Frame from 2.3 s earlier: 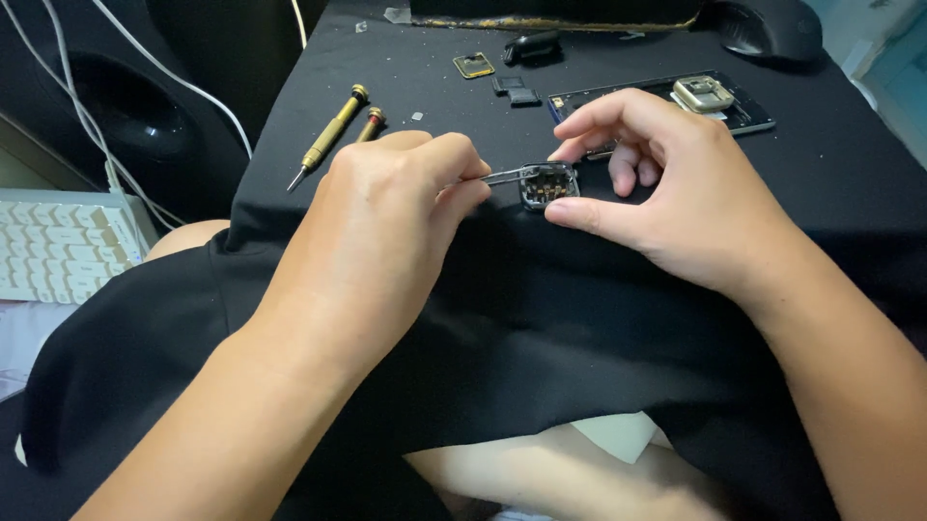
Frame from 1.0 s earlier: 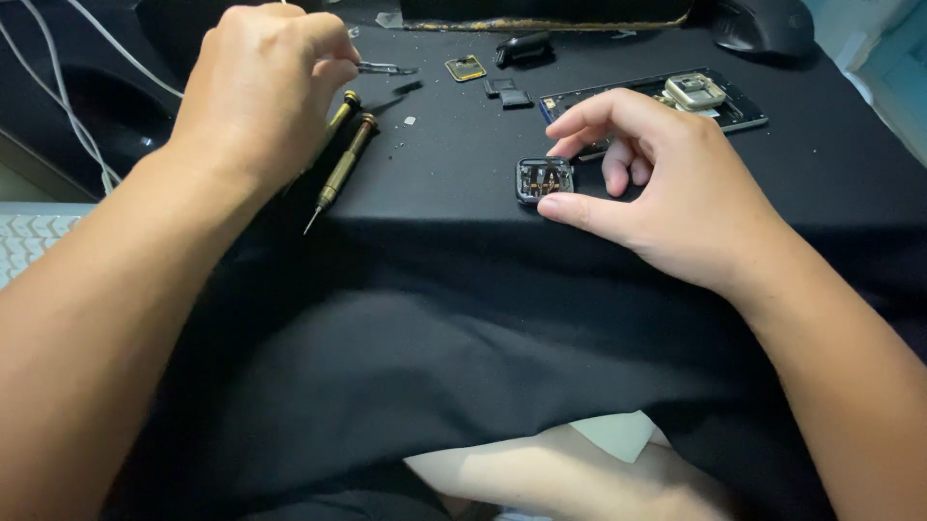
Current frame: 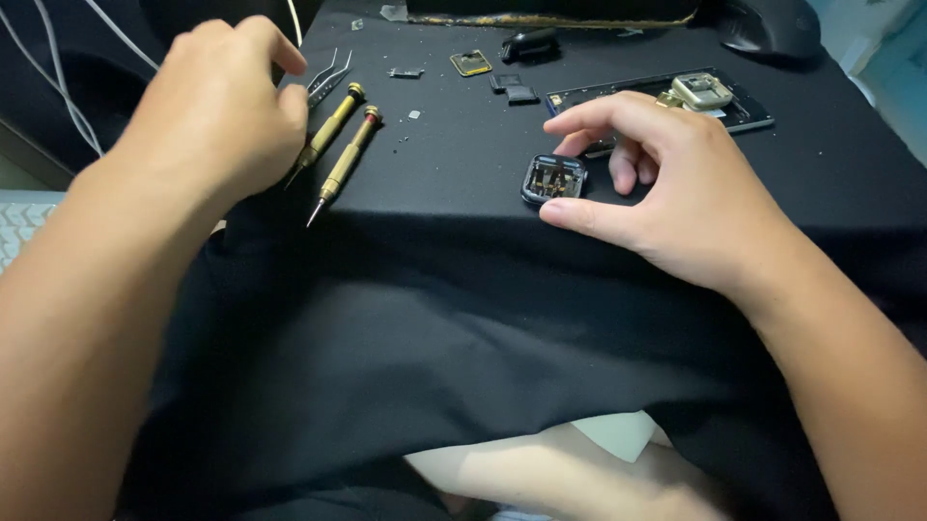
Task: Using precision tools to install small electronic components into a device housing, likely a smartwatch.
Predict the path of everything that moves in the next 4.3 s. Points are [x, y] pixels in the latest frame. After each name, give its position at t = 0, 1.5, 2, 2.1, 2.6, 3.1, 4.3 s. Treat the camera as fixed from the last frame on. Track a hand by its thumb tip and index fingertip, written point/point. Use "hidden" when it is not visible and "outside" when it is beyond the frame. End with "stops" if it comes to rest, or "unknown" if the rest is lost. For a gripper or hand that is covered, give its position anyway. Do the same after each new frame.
curved metal tweezers: [322, 82] [304, 100] stops
brass screwdriver with red cap: [345, 162] [393, 78] [466, 56] [482, 67] [496, 67] [521, 68] [422, 67]
left hand: [293, 90]/[301, 75] [422, 98]/[370, 20] [488, 63]/[434, 27] [498, 70]/[452, 29] [511, 90]/[476, 39] [525, 103]/[517, 24] [419, 37]/[382, 36]
right hand: [552, 216]/[548, 136] [545, 216]/[538, 143] [543, 213]/[551, 118] [547, 212]/[552, 118] [551, 208]/[555, 117] [555, 205]/[555, 120] [563, 198]/[546, 120]

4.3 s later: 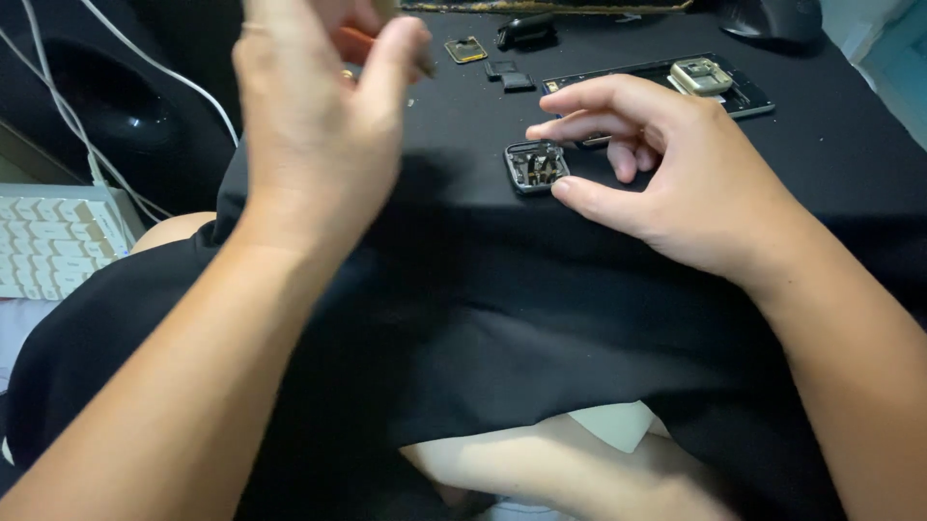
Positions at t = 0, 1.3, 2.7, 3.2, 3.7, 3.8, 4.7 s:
brass screwdriver with red cap: [417, 55] [442, 51] [501, 50] [489, 52] [410, 24] [351, 18] [289, 43]
left hand: [413, 23]/[374, 22] [466, 64]/[408, 3] [500, 69]/outside [507, 83]/outside [435, 33]/[380, 16] [378, 22]/[328, 9] [299, 55]/[301, 82]
right hand: [562, 189]/[544, 108] [543, 197]/[552, 114] [547, 194]/[550, 122] stops

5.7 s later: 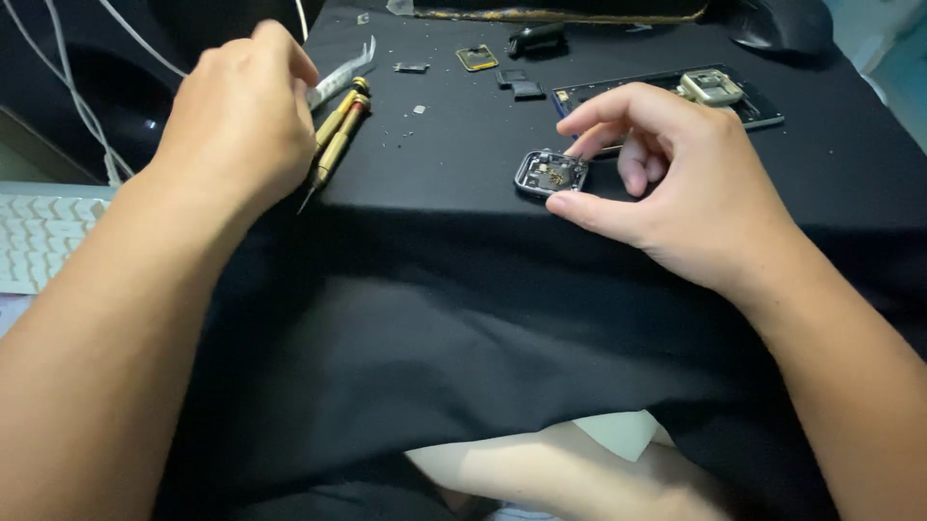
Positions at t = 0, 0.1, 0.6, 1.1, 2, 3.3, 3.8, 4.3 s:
curved metal tweezers: [333, 81] [333, 74] [297, 12] [487, 180] [498, 178] [499, 174] [495, 177] [490, 173]
left hand: [279, 85]/[293, 78] [310, 83]/[304, 86] [290, 34]/[291, 61] [486, 200]/[479, 201] [490, 200]/[482, 195] [488, 196]/[483, 184] [487, 198]/[480, 185] [477, 186]/[474, 185]

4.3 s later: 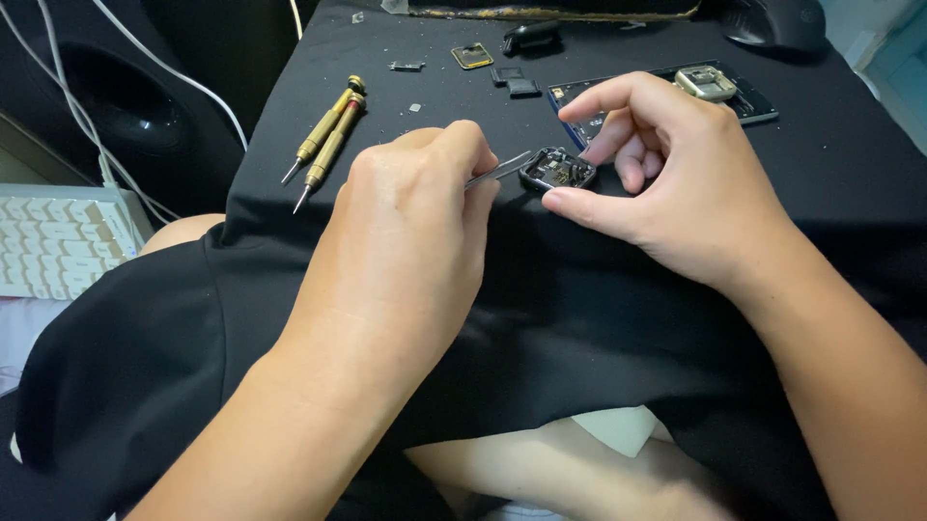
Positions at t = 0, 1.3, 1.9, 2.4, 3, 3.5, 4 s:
open smartwatch housing: [558, 171] [556, 169] [557, 170] [546, 165] [542, 162] [529, 158] [526, 164]
curved metal tweezers: [492, 172] [501, 159] [507, 150] [375, 94] [409, 111] [339, 81] [313, 94]
thin metal strip: hidden hidden [533, 149] [402, 100] [433, 116] stops
left hand: [477, 186]/[475, 185] [485, 171]/[483, 177] [482, 164]/[478, 176] [357, 101]/[360, 102] [394, 123]/[394, 122] [328, 99]/[324, 90] [295, 111]/[298, 86]
right hand: [549, 206]/[565, 122] [550, 206]/[564, 122] [552, 206]/[565, 123] [565, 189]/[566, 126] [567, 186]/[561, 113] [526, 189]/[543, 99] [542, 192]/[538, 101]

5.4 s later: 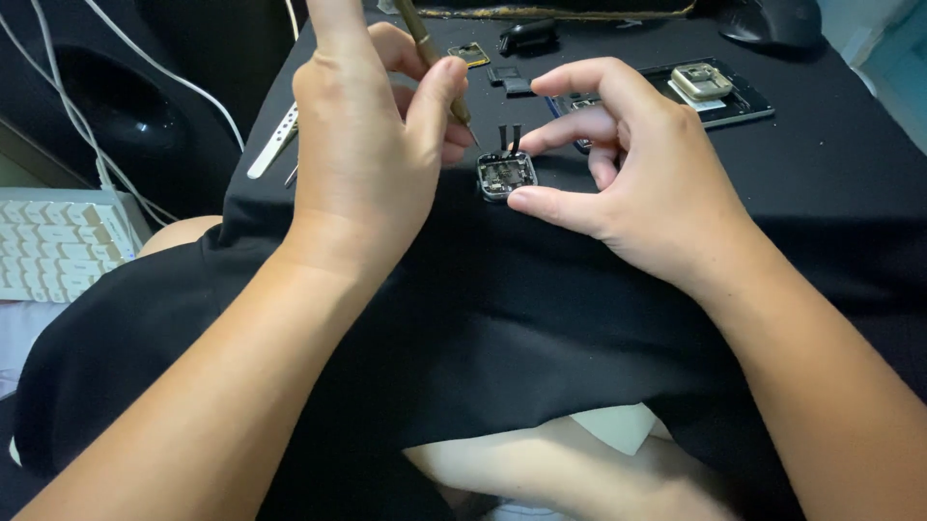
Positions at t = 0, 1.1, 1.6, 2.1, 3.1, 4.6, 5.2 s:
brass screwdriver with red cap: [432, 61] [449, 56] [455, 66] [420, 54] [427, 75] [435, 72] [435, 75]
left hand: [455, 54]/[396, 15] [468, 87]/outside [471, 90]/outside [442, 66]/outside [446, 96]/outside [455, 100]/outside [463, 106]/outside
right hand: [513, 203]/[538, 97] [528, 204]/[532, 107] [529, 203]/[532, 116] stops

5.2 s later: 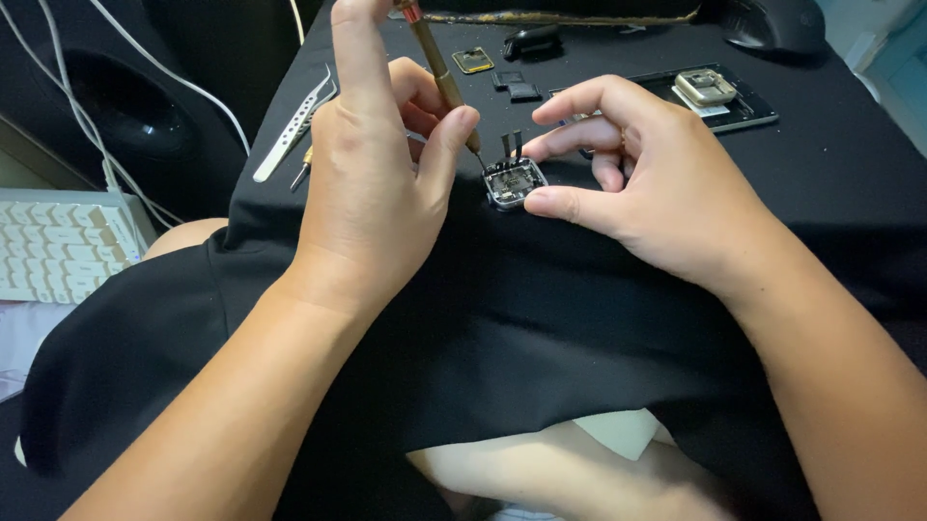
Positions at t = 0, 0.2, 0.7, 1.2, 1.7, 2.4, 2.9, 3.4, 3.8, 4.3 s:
brass screwdriver with red cap: [443, 81] [448, 82] [463, 83] [448, 77] [448, 79] [467, 78] [453, 80] [437, 61] [491, 70] [488, 72]
left hand: [469, 111]/outside [468, 114]/[421, 2] [486, 119]/outside [471, 112]/outside [472, 114]/outside [478, 120]/outside [480, 131]/outside [468, 95]/outside [513, 101]/outside [512, 110]/outside

